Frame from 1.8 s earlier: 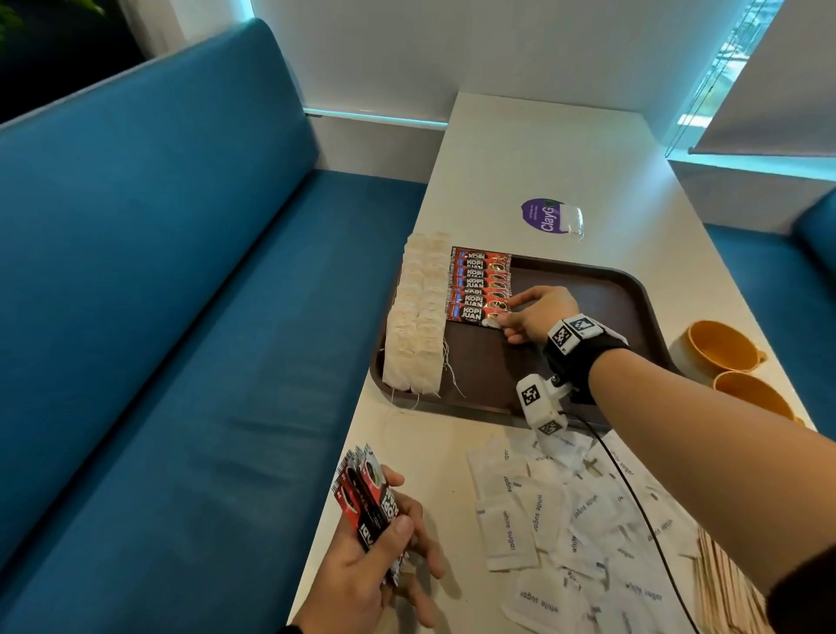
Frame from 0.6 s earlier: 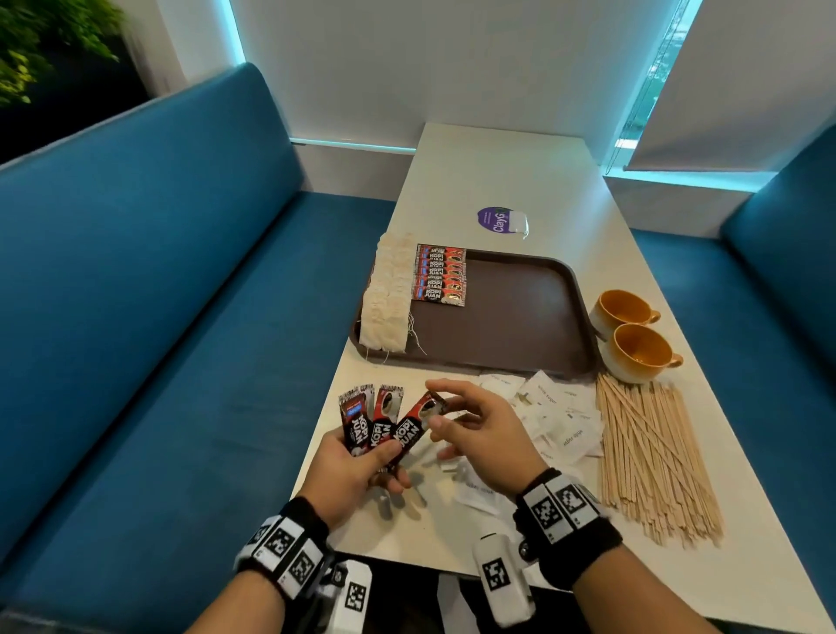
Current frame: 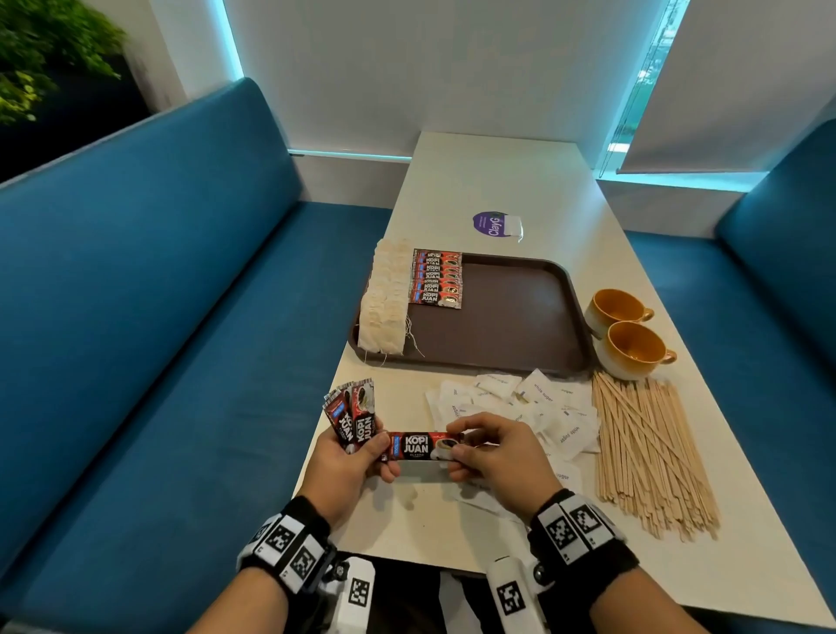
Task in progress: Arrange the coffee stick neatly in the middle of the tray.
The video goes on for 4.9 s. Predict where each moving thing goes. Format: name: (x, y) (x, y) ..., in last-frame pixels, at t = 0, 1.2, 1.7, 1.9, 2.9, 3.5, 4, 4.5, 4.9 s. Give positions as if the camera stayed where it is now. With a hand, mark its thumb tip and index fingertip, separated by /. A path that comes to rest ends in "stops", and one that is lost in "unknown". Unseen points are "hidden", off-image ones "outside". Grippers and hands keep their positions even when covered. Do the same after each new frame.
red and black coffee stick: (422, 446) (435, 305) stops
red and black coffee stick: hidden hidden hidden hidden (407, 417) (426, 444) (429, 442) (453, 358) (438, 310)
left hand: (383, 437)/(379, 433) (384, 433)/(392, 427) (383, 431)/(392, 424) (383, 433)/(390, 424) (387, 445)/(395, 444) (390, 440)/(385, 429) (391, 441)/(390, 433) (375, 437)/(387, 415) (375, 434)/(388, 411)
right hand: (459, 453)/(451, 436) (454, 310)/(453, 300) (448, 311)/(456, 300) (447, 312)/(457, 303) (430, 410)/(422, 381) (458, 456)/(456, 434) (462, 450)/(460, 433) (486, 374)/(487, 357) (464, 318)/(463, 307)

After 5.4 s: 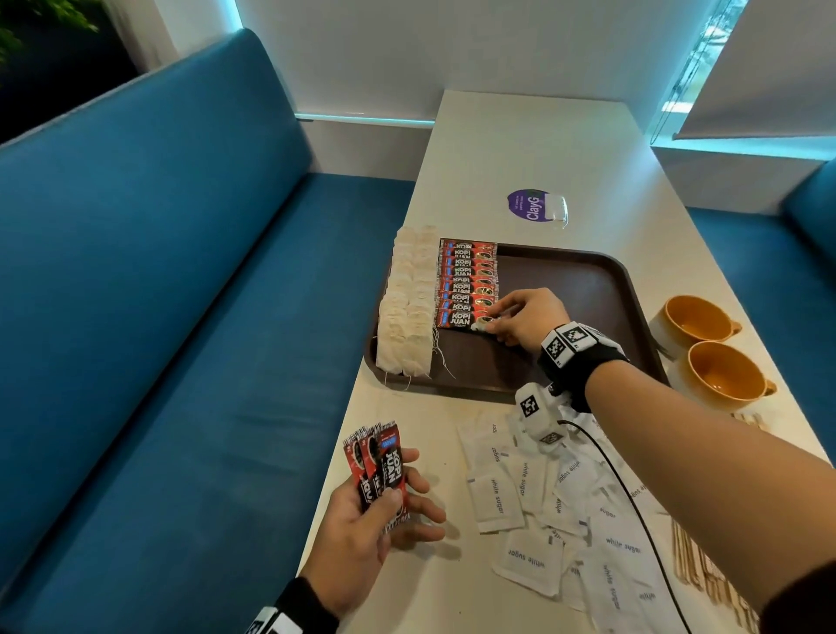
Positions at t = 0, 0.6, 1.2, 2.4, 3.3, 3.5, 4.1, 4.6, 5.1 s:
red and black coffee stick: hidden hidden (449, 476) (446, 510) (487, 385) (483, 340) (466, 331) stops
red and black coffee stick: hidden hidden hidden hidden (394, 462) (400, 460) (404, 458) (404, 459) (440, 474)
red and black coffee stick: hidden hidden hidden hidden (370, 459) (375, 459) (376, 458) (376, 458) (391, 466)
bunch of coffee sticks: (378, 468) (377, 465) (387, 466) (399, 480) hidden hidden hidden hidden hidden
left hand: (402, 495)/(417, 462) (404, 489)/(412, 460) (423, 502)/(422, 483) (443, 519)/(424, 499) (390, 487)/(413, 462) (393, 484)/(414, 463) (399, 489)/(420, 481) (399, 484)/(419, 474) (418, 494)/(428, 480)
right hand: (481, 326)/(490, 317) (493, 314)/(502, 309) (480, 471)/(470, 435) (458, 520)/(456, 496) (521, 412)/(527, 394) (510, 352)/(515, 338) (480, 333)/(490, 322) (493, 324)/(506, 316) (473, 484)/(475, 460)

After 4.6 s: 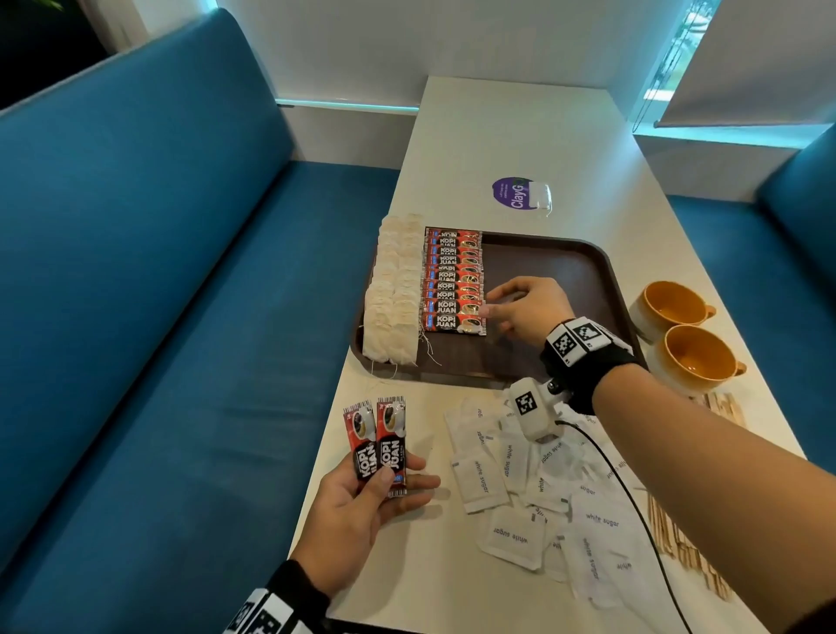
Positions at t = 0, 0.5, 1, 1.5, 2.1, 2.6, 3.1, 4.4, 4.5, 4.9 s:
red and black coffee stick: (391, 444) (425, 452) (448, 458) (459, 458) (508, 444) (456, 426) (475, 333) (453, 333) stops
red and black coffee stick: (363, 444) (378, 452) (392, 463) (409, 458) (408, 417) (392, 410) (396, 413) (442, 414) (443, 420) (450, 423)
left hand: (387, 469)/(406, 459) (405, 478)/(414, 465) (419, 480)/(423, 477) (419, 433)/(434, 439) (440, 428)/(435, 427) (425, 427)/(417, 420) (393, 431)/(423, 413) (422, 424)/(413, 411) (423, 423)/(412, 411) (416, 422)/(415, 403)
right hand: (477, 311)/(490, 303) (459, 467)/(460, 444) (447, 481)/(448, 475) (478, 479)/(474, 454) (514, 432)/(498, 415) (461, 431)/(477, 415) (495, 344)/(502, 327) (458, 389)/(453, 368) (469, 412)/(462, 388) (489, 431)/(489, 414)

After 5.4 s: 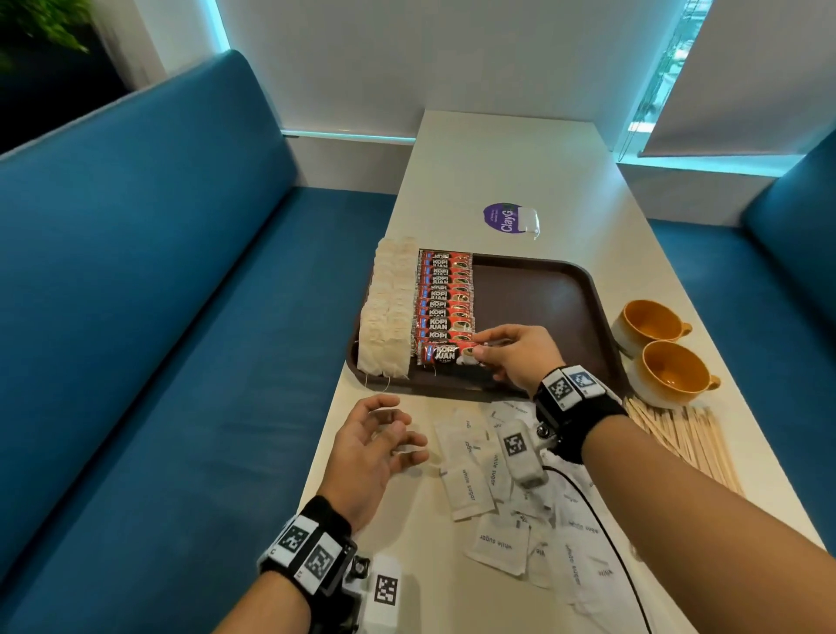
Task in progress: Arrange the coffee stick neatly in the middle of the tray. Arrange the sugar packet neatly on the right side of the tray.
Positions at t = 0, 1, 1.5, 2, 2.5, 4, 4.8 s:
bunch of white sugar packets: hidden hidden (464, 470) (466, 485) (504, 483) (461, 460) (494, 486)
white sugar packet: hidden hidden hidden (608, 475) (612, 458) (518, 463) (508, 480)
left hand: (400, 426)/(399, 406) (400, 428)/(401, 410) (466, 477)/(454, 444) (474, 489)/(472, 466) (508, 487)/(515, 475) (465, 469)/(455, 429) (509, 454)/(513, 438)
right hand: (474, 349)/(475, 341) (487, 341)/(493, 346) (574, 481)/(579, 474) (584, 489)/(607, 446) (610, 459)/(618, 472) (510, 477)/(522, 465) (498, 500)/(501, 455)

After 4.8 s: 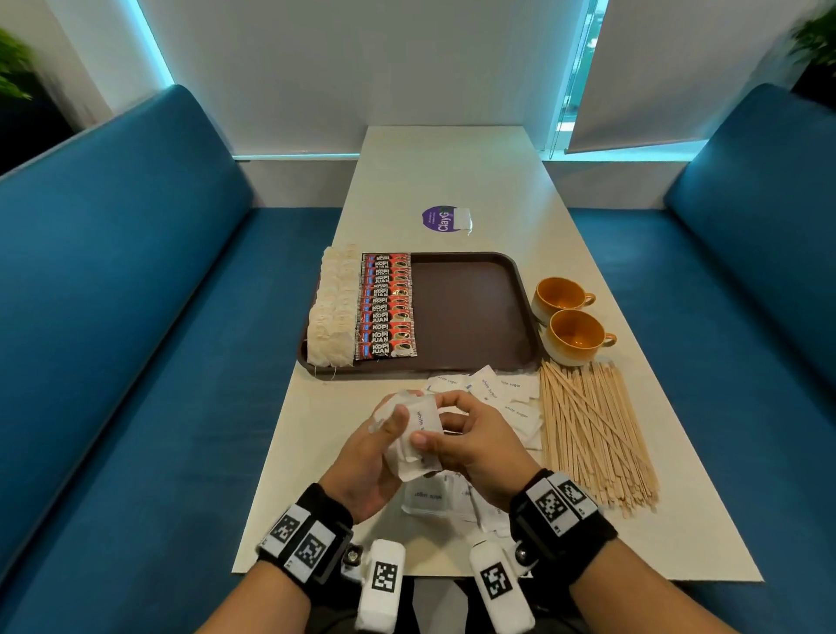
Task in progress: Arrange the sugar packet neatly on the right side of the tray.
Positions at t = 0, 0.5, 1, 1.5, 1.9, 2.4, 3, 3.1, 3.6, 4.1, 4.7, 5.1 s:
bunch of white sugar packets: (411, 435) (373, 446) (354, 462) (356, 457) (359, 455) (385, 444) (415, 445) (398, 444) (420, 474) (408, 473) (452, 449) (444, 446)
white sugar packet: (486, 383) (486, 383) (482, 385) (486, 362) (467, 404) (453, 404) (415, 428) hidden hidden hidden hidden hidden
white sugar packet: hidden hidden hidden hidden hidden hidden hidden hidden (496, 489) (510, 461) (511, 474) (504, 468)
left hand: (413, 402)/(431, 398) (393, 425)/(405, 419) (383, 444)/(373, 432) (379, 435)/(377, 432) (383, 431)/(380, 434) (394, 405)/(408, 418) (443, 449)/(450, 422) (431, 460)/(427, 427) (438, 506)/(427, 473) (430, 497)/(416, 484) (464, 450)/(451, 404) (455, 460)/(443, 437)
right hand: (412, 444)/(422, 413) (466, 396)/(468, 396) (477, 391)/(494, 377) (490, 355)/(498, 353) (456, 424)/(463, 389) (456, 401)/(453, 397) (443, 413)/(448, 403) (468, 408)/(469, 403) (486, 516)/(484, 465) (508, 472)/(518, 459) (500, 479)/(510, 445) (506, 484)/(509, 459)

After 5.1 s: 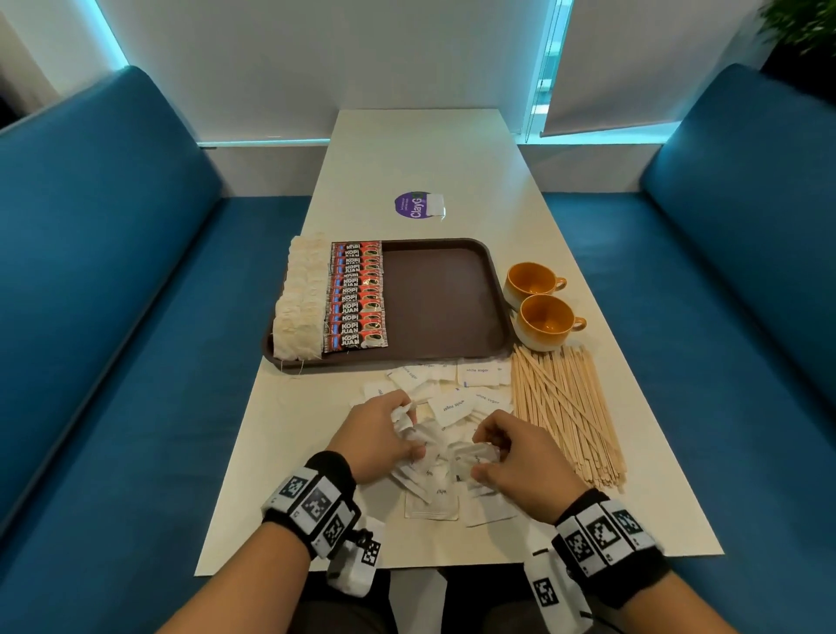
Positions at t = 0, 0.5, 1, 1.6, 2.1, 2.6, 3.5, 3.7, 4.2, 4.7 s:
bunch of white sugar packets: (413, 437) (369, 413) (380, 445) (362, 437) (367, 383) (369, 411) (334, 451) (339, 462) (353, 468) (345, 469)
white sugar packet: (473, 456) (417, 430) (394, 444) hidden hidden hidden hidden hidden hidden hidden
white sugar packet: hidden hidden hidden hidden (418, 444) (418, 444) (420, 445) (420, 448) (391, 420) (354, 461)
left hand: (424, 451)/(412, 428) (406, 423)/(398, 416) (336, 392)/(410, 414) (388, 426)/(391, 404) (385, 394)/(365, 374) (379, 416)/(367, 406) (342, 430)/(343, 401) (348, 428)/(352, 418) (321, 418)/(372, 423) (352, 453)/(359, 416)
right hand: (475, 473)/(477, 447) (416, 446)/(425, 421) (394, 452)/(398, 425) (394, 430)/(391, 417) (430, 410)/(456, 382) (442, 424)/(443, 381) (412, 456)/(408, 415) (411, 458)/(410, 426) (395, 421)/(394, 405) (366, 400)/(362, 402)

